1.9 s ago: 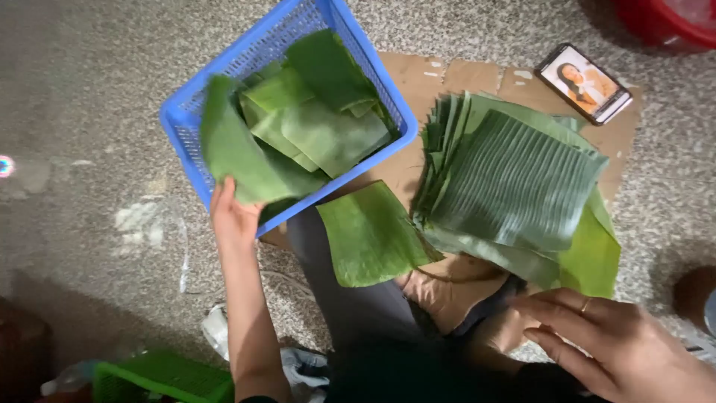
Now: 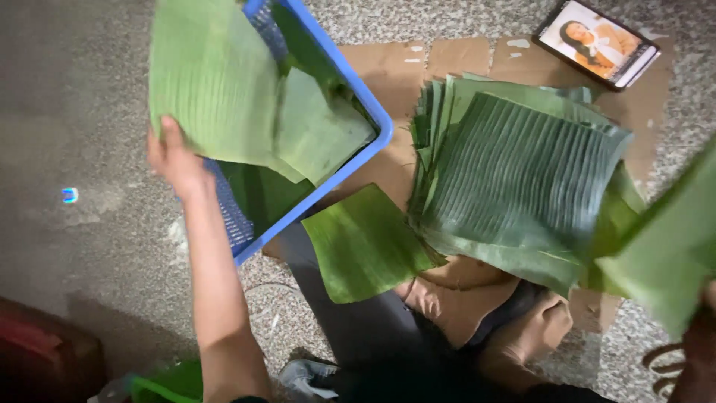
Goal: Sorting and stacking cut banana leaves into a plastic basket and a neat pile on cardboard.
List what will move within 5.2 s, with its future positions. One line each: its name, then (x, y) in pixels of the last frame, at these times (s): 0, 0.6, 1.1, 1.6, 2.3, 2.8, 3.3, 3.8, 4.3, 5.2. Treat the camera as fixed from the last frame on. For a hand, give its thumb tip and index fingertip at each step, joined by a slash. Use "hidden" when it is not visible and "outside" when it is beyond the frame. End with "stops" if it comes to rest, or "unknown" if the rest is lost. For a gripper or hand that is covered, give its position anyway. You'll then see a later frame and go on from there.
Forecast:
pale yellow-green ribbed banana leaf: (215, 81) (386, 148) (407, 108) stops
dark green curled banana leaf: (669, 244) (397, 231) stops
pale gray-green banana leaf: (319, 127) (319, 127) (319, 127) (319, 127) (319, 127) (343, 87) (366, 72) stops
left hand: (167, 120)/(164, 109) (333, 210)/(343, 189) (222, 175)/(212, 179) (249, 166)/(243, 187) (263, 140)/(254, 140) (240, 140)/(240, 128) (316, 141)/(290, 115) (317, 114)/(291, 103) (313, 117)/(295, 106) (517, 246)/(524, 214)
right hand: (709, 292)/(694, 278) (487, 307)/(478, 259) (501, 306)/(491, 274) (491, 306)/(481, 280) (493, 304)/(483, 279) (496, 305)/(486, 280) (496, 308)/(487, 284) (497, 307)/(488, 289) (498, 313)/(490, 294) (606, 276)/(583, 238)

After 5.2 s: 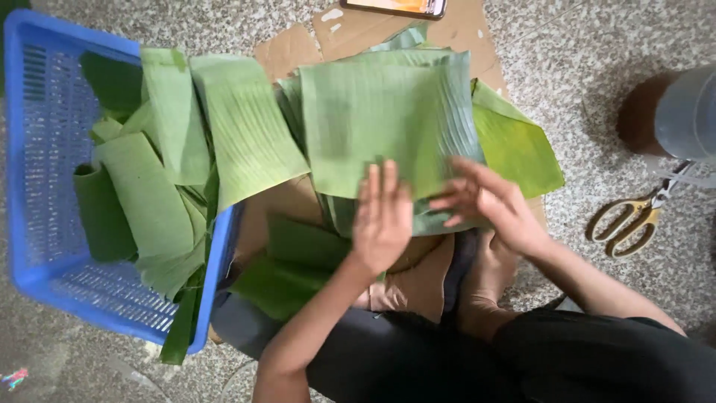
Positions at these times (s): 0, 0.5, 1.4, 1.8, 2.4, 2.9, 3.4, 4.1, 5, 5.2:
large pale green banana leaf: (378, 129) (387, 117) (352, 69) stops
light green square banana leaf: hidden hidden (102, 204) (354, 269) (388, 174) (395, 165) (396, 167) (398, 153) stops
dark green tapered banana leaf: (103, 213) (103, 213) (103, 213) (103, 213) (103, 213) (103, 213) (103, 213) (103, 213) (77, 189) (47, 224)
left hand: (400, 202)/(381, 174) (391, 205)/(375, 182) (118, 251)/(110, 239) (342, 356)/(297, 344) (354, 242)/(351, 234) (332, 198)/(318, 186) (340, 183)/(318, 174) (179, 219)/(154, 210) (65, 202)/(28, 187) outside
right hand: (469, 195)/(445, 165) (449, 160)/(470, 119) (480, 170)/(481, 141) (398, 289)/(399, 261) (461, 165)/(453, 172) (469, 163)/(468, 160) (457, 148)/(470, 126) (511, 128)/(514, 109) (507, 134)/(509, 118) (508, 135)/(508, 119)

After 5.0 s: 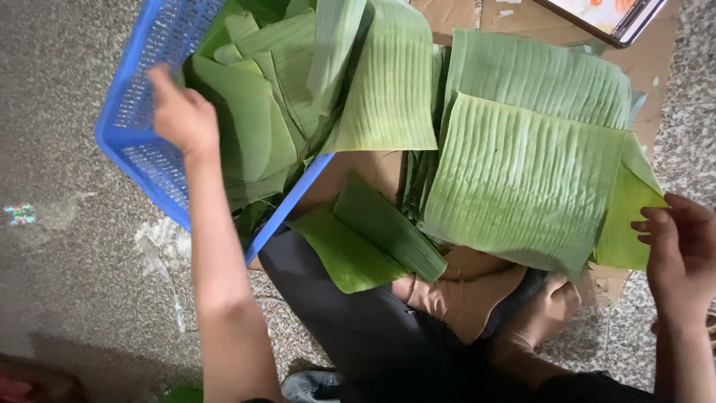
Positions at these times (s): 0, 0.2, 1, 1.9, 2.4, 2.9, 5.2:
dark green curled banana leaf: (388, 226) (388, 226) (388, 226) (399, 300) (534, 176) (549, 163) (494, 245)
bright green banana leaf with brown edge: (341, 254) (341, 254) (341, 254) (341, 254) (341, 254) (371, 249) (549, 169)
dark green tapered banana leaf: (201, 90) (187, 118) (124, 156) (212, 105) stops
left hand: (182, 97)/(162, 69) (130, 112)/(96, 89) (48, 258)/(54, 245) (472, 354)/(473, 355) (414, 276)/(421, 257) (370, 299)/(381, 282) (298, 140)/(289, 125)
right hand: (660, 219)/(672, 203) (663, 220)/(670, 203) (635, 247)/(647, 235) (483, 355)/(489, 337) (608, 222)/(606, 207) (613, 221)/(624, 195) (664, 252)/(664, 242)

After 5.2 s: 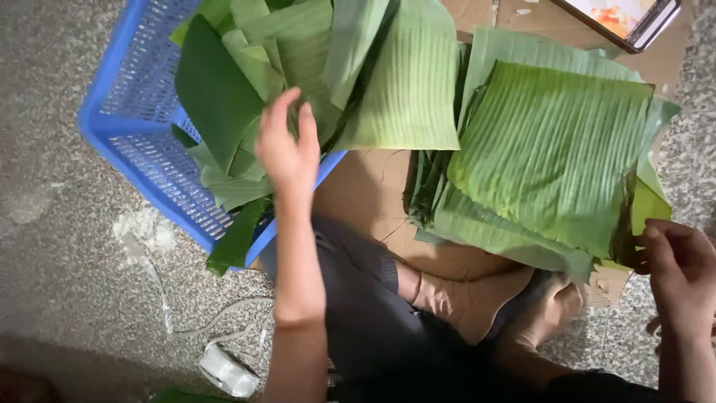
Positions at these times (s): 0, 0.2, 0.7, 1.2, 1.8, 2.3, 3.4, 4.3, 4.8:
dark green tapered banana leaf: (215, 90) (215, 90) (215, 90) (215, 90) (215, 90) (215, 90) (215, 90) (224, 119) (452, 257)
green banana leaf with yellow edge: hidden hidden hidden (239, 105) (403, 157) (540, 170) (548, 152) stops
left hand: (310, 115)/(302, 98) (306, 110)/(280, 90) (251, 95)/(239, 67) (233, 105)/(237, 106) (435, 278)/(455, 239) (471, 217)/(449, 189) (358, 143)/(347, 106) (154, 227)/(142, 169) (385, 274)/(409, 262)
right hand: (654, 237)/(654, 228) (642, 231)/(642, 223) (643, 236)/(644, 228) (656, 241)/(656, 230) (608, 327)/(557, 230) (592, 232)/(684, 179) (656, 231)/(707, 202) (599, 250)/(633, 207) (531, 286)/(529, 291)

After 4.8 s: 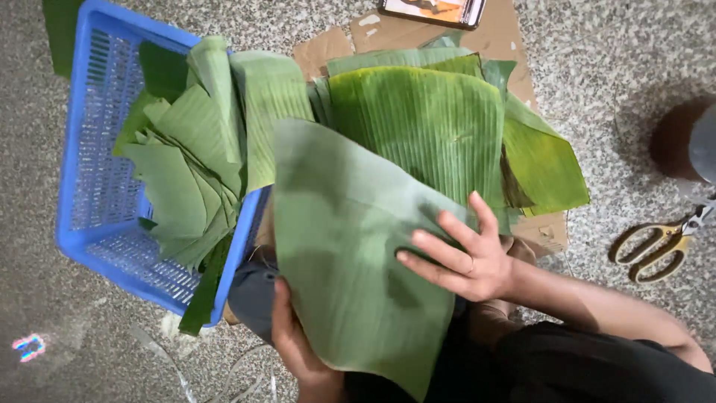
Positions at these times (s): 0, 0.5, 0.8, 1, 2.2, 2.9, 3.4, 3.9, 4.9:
dark green tapered banana leaf: (360, 255) (435, 224) (419, 123) (416, 122) (363, 284) stops
bright green ribbed square banana leaf: hidden hidden hidden hidden (163, 113) (182, 205) (423, 237) (413, 129) (396, 124)
left hand: (275, 293)/(293, 275) (329, 228)/(326, 209) (328, 163)/(326, 148) (345, 169)/(323, 146) (208, 125)/(188, 82) (170, 282)/(87, 284) (338, 243)/(325, 181) (359, 168)/(334, 148) (354, 166)/(338, 146)
right hand: (412, 257)/(397, 262) (470, 204)/(461, 194) (454, 139)/(464, 137) (455, 143)/(467, 132) (424, 284)/(407, 262) (409, 321)/(386, 238) (463, 255)/(457, 222) (480, 150)/(497, 110) (401, 190)/(383, 134)

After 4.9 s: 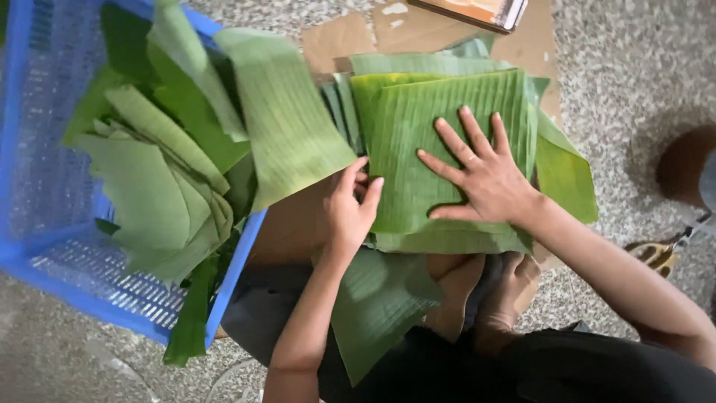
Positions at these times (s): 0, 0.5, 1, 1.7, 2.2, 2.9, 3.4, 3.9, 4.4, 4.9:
pale yellow-green ribbed banana leaf: (286, 115) (286, 115) (306, 123) (347, 149) (132, 151) (145, 186) stops
dark green tapered banana leaf: (378, 305) (378, 305) (378, 305) (378, 305) (384, 306) (434, 248) (476, 128) (441, 141) (433, 139) (433, 139)
bright green ribbed square banana leaf: (447, 151) (463, 219) stops
pale gray-green banana leaf: (197, 67) (197, 67) (197, 67) (197, 67) (197, 67) (197, 67) (197, 67) (197, 67) (197, 67) (162, 261)
left hand: (379, 183)/(363, 159) (375, 187)/(355, 162) (369, 186)/(366, 166) (300, 189)/(283, 184) (162, 225)/(180, 203) (204, 236)/(194, 207) (402, 205)/(401, 180) (409, 199)/(410, 171) (373, 193)/(362, 168) (368, 200)/(357, 174)
right hand: (431, 217)/(417, 152) (492, 211)/(468, 150) (328, 138)/(283, 126) (440, 221)/(399, 220) (405, 334)/(381, 307) (582, 278)/(479, 283) (591, 177)/(526, 183) (557, 194)/(514, 176) (283, 170)/(246, 144) (94, 193)/(73, 177)

